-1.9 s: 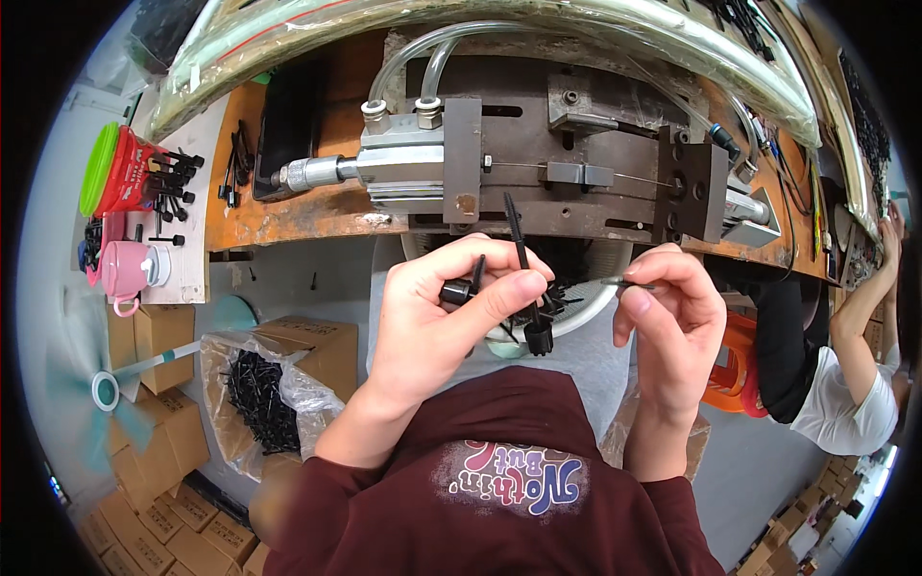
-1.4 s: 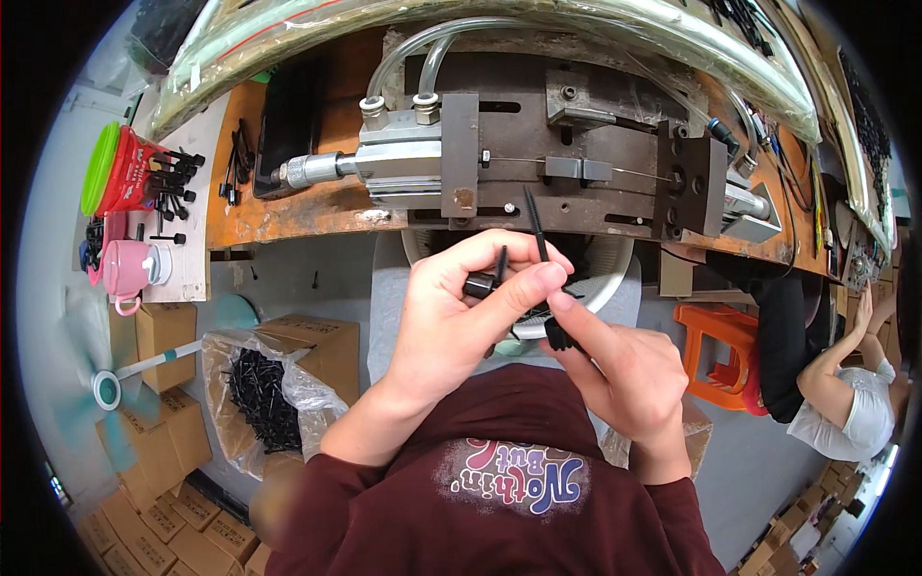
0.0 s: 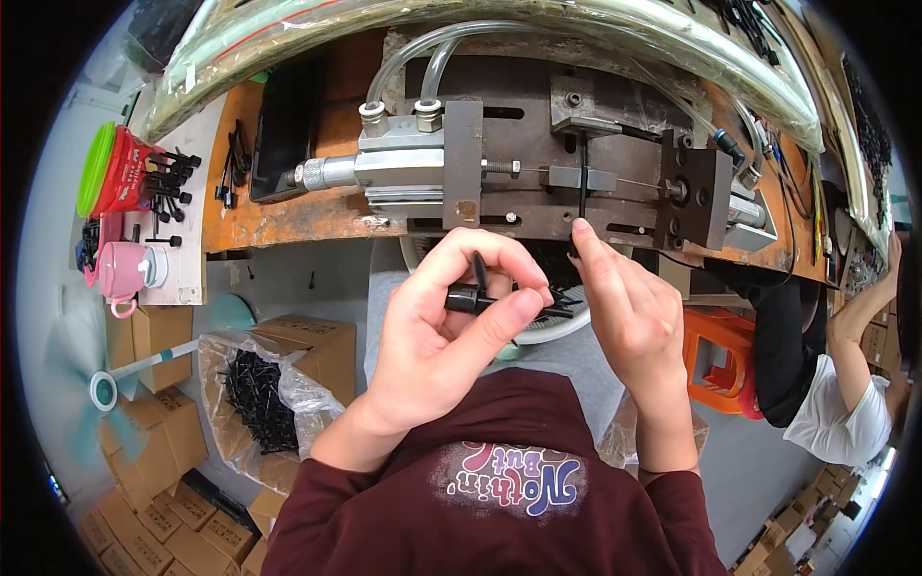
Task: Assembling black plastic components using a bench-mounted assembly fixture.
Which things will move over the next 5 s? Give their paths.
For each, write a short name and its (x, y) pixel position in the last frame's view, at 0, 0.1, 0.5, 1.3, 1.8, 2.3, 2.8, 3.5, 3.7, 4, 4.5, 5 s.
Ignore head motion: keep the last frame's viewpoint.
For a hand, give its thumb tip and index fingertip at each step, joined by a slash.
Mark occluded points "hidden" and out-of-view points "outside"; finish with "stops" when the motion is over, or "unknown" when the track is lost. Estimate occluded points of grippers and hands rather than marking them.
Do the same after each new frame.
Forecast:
black plastic stem with knob: (487, 302) (479, 303) (538, 329) (544, 336) (546, 335) (547, 329) (549, 339) (565, 293) (548, 289) (527, 279) (429, 211) (519, 203)
black plastic stem with knob: (480, 276) (473, 274) (498, 306) (504, 304) (517, 306) (508, 300) (512, 306) (527, 314) (540, 310) (602, 249) (581, 177) (583, 174)
left hand: (533, 304)/(525, 277) (531, 300)/(515, 276) (552, 322)/(531, 304) (563, 338)/(542, 316) (570, 337)/(558, 316) (559, 326)/(545, 305) (568, 340)/(549, 321) (559, 300)/(555, 218) (560, 296)/(543, 194) (509, 331)/(484, 217) (505, 329)/(491, 236) (509, 299)/(528, 255)
right hand: (587, 268)/(586, 223) (589, 276)/(603, 242) (598, 359)/(621, 345) (584, 364)/(605, 355) (579, 364)/(599, 344) (591, 357)/(608, 341) (596, 362)/(611, 351) (538, 388)/(566, 345) (543, 368)/(553, 349) (582, 313)/(600, 291) (578, 264)/(583, 241) (595, 211)/(617, 156)

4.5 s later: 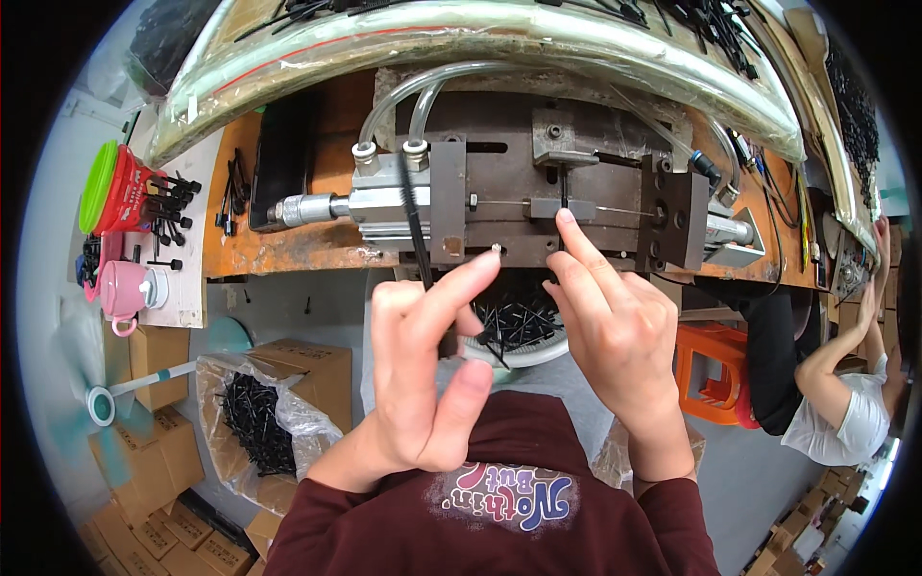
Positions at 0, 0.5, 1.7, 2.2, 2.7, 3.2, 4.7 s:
black plastic stem with knob: (419, 245) (503, 234) (566, 198) hidden hidden hidden hidden
black plastic stem with knob: hidden hidden (709, 38) (607, 261) (563, 215) (563, 208) hidden
black plastic stem with knob: hidden hidden hidden (634, 280) (698, 278) (689, 290) (566, 229)
black plastic stem with knob: hidden hidden hidden (636, 341) (726, 300) (653, 314) (608, 252)
left hand: (491, 353)/(476, 268) (496, 325)/(512, 285) (550, 291)/(563, 264) (583, 347)/(599, 298) (555, 305)/(568, 274) (550, 295)/(562, 264) (552, 321)/(558, 294)
right hand: (564, 289)/(568, 266) (576, 239)/(596, 186) (708, 32)/(706, 39) (609, 303)/(610, 264) (713, 291)/(714, 272) (682, 290)/(677, 280) (594, 319)/(610, 295)

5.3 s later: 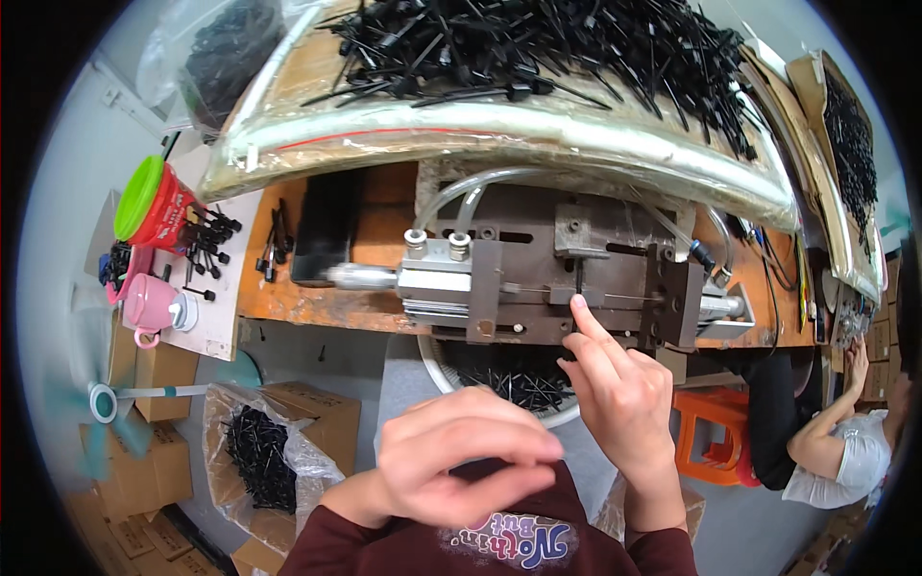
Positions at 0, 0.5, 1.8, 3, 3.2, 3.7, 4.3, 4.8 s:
black plastic stem with knob: hidden hidden hidden hidden hidden (520, 7) (691, 142) (713, 299)
right hand: (574, 363)/(579, 349) (569, 376)/(578, 363) (526, 417)/(528, 401) (531, 28)/outside (432, 35)/outside (530, 27)/(541, 14) (689, 137)/(686, 128) (696, 300)/(704, 288)

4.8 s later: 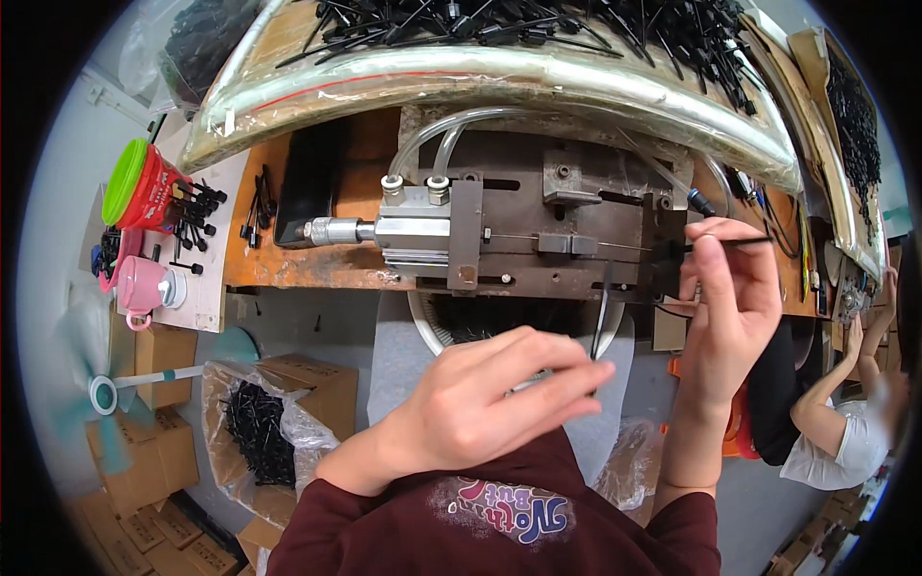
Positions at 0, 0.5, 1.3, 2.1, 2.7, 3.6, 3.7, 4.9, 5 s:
black plastic stem with knob: (599, 328) (568, 241) (587, 285) (515, 474) (513, 490) (514, 482) (514, 481) (553, 275) (553, 275)
black plastic stem with knob: (716, 245) (662, 307) (624, 314) (598, 354) (601, 366) (589, 374) (589, 374) (598, 350) (597, 349)
left hand: (576, 398)/(599, 360) (558, 321)/(561, 298) (558, 349)/(561, 304) (550, 431)/(568, 408) (548, 440)/(566, 418) (547, 441)/(557, 417) (548, 437)/(557, 412) (573, 375)/(564, 347) (570, 377)/(558, 363)
right hand: (698, 244)/(706, 233) (651, 306)/(665, 291) (614, 308)/(626, 305) (642, 290)/(619, 297) (639, 312)/(613, 318) (618, 329)/(603, 324) (619, 326)/(603, 319) (649, 333)/(643, 325) (648, 322)/(628, 324)

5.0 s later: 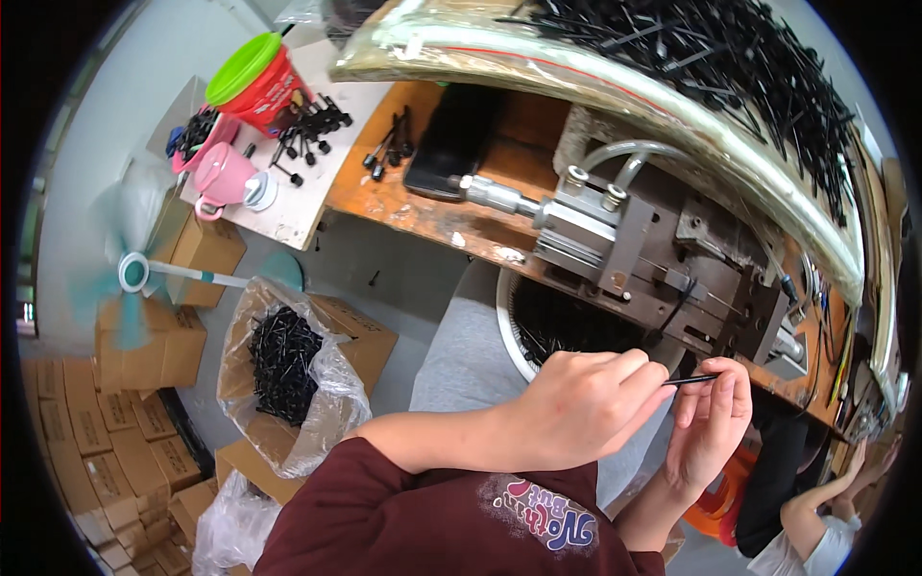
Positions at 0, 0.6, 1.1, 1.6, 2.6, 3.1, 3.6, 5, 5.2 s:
black plastic stem with knob: (287, 173) (287, 173) (287, 173) (287, 173) (622, 371) (630, 382) (628, 388) (686, 277) (690, 275)
left hand: (657, 397)/(653, 382) outside outside (302, 173)/(277, 170) (575, 425)/(600, 401) (586, 432)/(607, 410) (593, 434)/(609, 411) (657, 350)/(663, 331) (660, 350)/(657, 336)
right hand: (729, 371)/(711, 367) (857, 336)/(844, 311) (783, 389)/(770, 367) (751, 376)/(739, 356) (676, 325)/(641, 334) (689, 340)/(656, 348) (685, 353)/(657, 353) (684, 388)/(680, 378) (684, 393)/(680, 382)

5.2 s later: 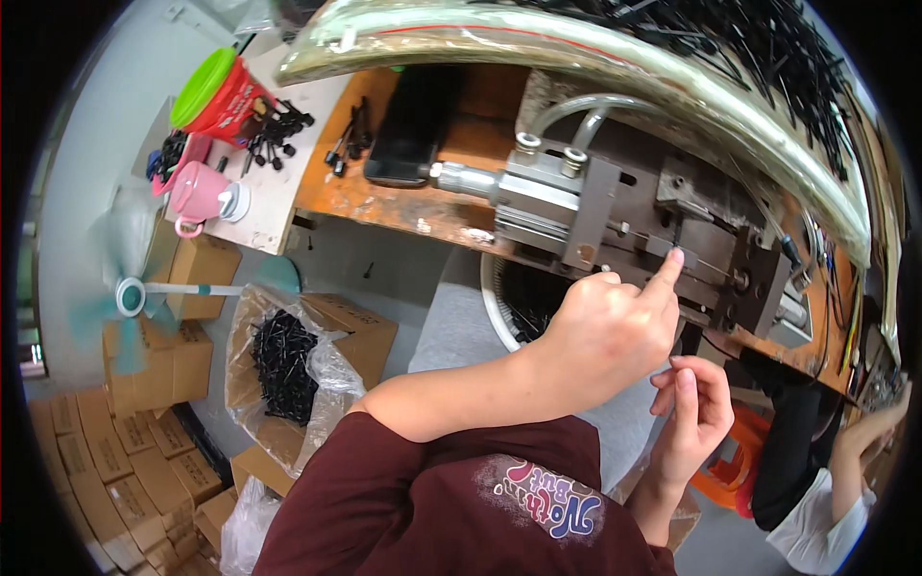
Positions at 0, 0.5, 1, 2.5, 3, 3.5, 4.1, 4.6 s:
bunch of black plastic stems: (350, 138) (350, 138) (347, 120) (532, 367) (616, 368) (568, 325) (615, 343) (632, 340)
left hand: (650, 327)/(645, 312) (346, 125)/(318, 143) (355, 127)/(341, 136) (553, 391)/(554, 393) (629, 385)/(621, 406) (591, 346)/(600, 386) (632, 366)/(622, 372) (655, 363)/(637, 381)
right hand: (681, 372)/(676, 360) (666, 373)/(660, 363) (659, 379)/(653, 367) (629, 344)/(594, 333) (713, 328)/(695, 322) (824, 126)/(824, 123) (642, 339)/(642, 320) (683, 317)/(673, 311)

